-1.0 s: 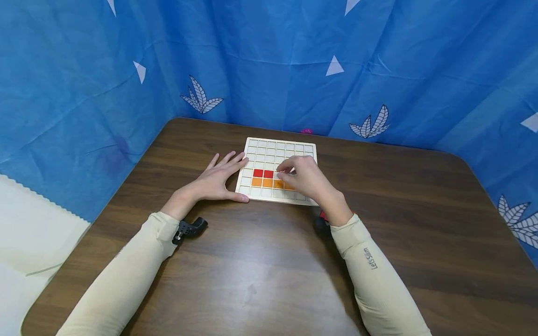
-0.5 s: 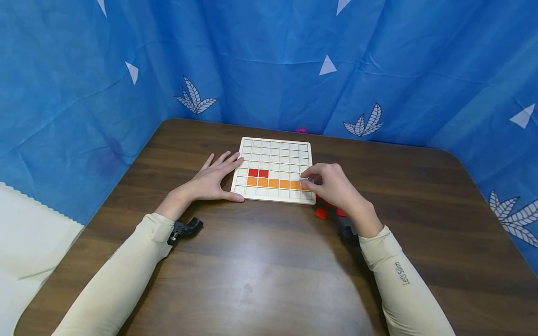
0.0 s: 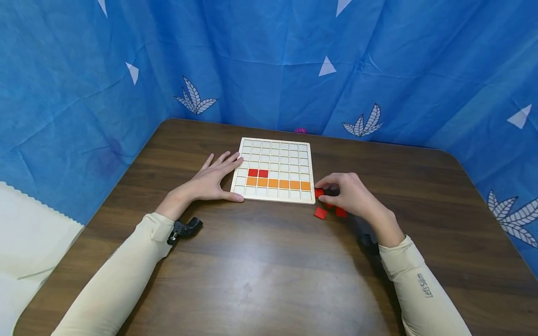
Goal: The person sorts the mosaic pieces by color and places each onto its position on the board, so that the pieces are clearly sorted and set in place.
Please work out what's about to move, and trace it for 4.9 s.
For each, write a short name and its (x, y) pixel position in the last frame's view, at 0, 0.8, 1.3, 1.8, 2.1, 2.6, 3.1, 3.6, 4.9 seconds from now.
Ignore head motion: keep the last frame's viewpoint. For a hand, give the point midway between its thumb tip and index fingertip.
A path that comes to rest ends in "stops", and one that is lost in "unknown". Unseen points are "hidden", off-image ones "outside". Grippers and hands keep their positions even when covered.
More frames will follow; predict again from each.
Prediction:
red square mosaic tile: (319, 193) (318, 183) (295, 174) (277, 173) stops
red square mosaic tile: (331, 202) (331, 202) (331, 202) (331, 202) (331, 202) (331, 202) (331, 202) (331, 202) (326, 190)
right hand: (318, 193) (317, 184) (291, 176) (274, 175) (272, 175) (274, 173) (302, 181) (337, 188) (326, 191)

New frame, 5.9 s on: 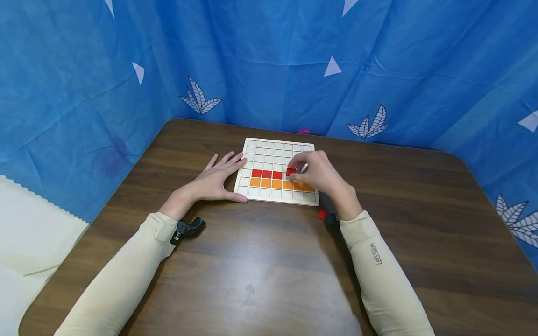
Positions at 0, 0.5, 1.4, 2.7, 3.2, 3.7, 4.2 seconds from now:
red square mosaic tile: (323, 215) (323, 215) (323, 215) (325, 212) (324, 197) (306, 177) (300, 176)
right hand: (289, 174) (288, 176) (300, 181) (325, 217) (322, 199) (306, 179) (299, 178)

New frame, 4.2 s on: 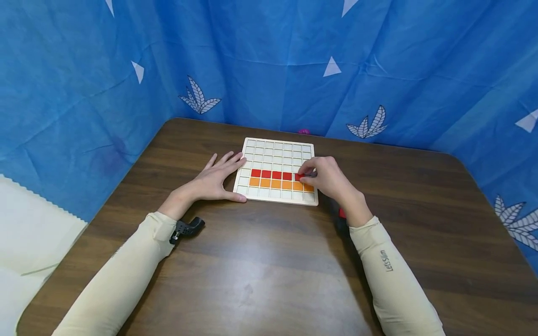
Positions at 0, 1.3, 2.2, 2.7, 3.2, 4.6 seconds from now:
red square mosaic tile: (343, 213) (343, 213) (345, 213) (342, 209) (324, 180) (308, 178)
right hand: (298, 179) (329, 194) (348, 212) (344, 211) (323, 181) unknown

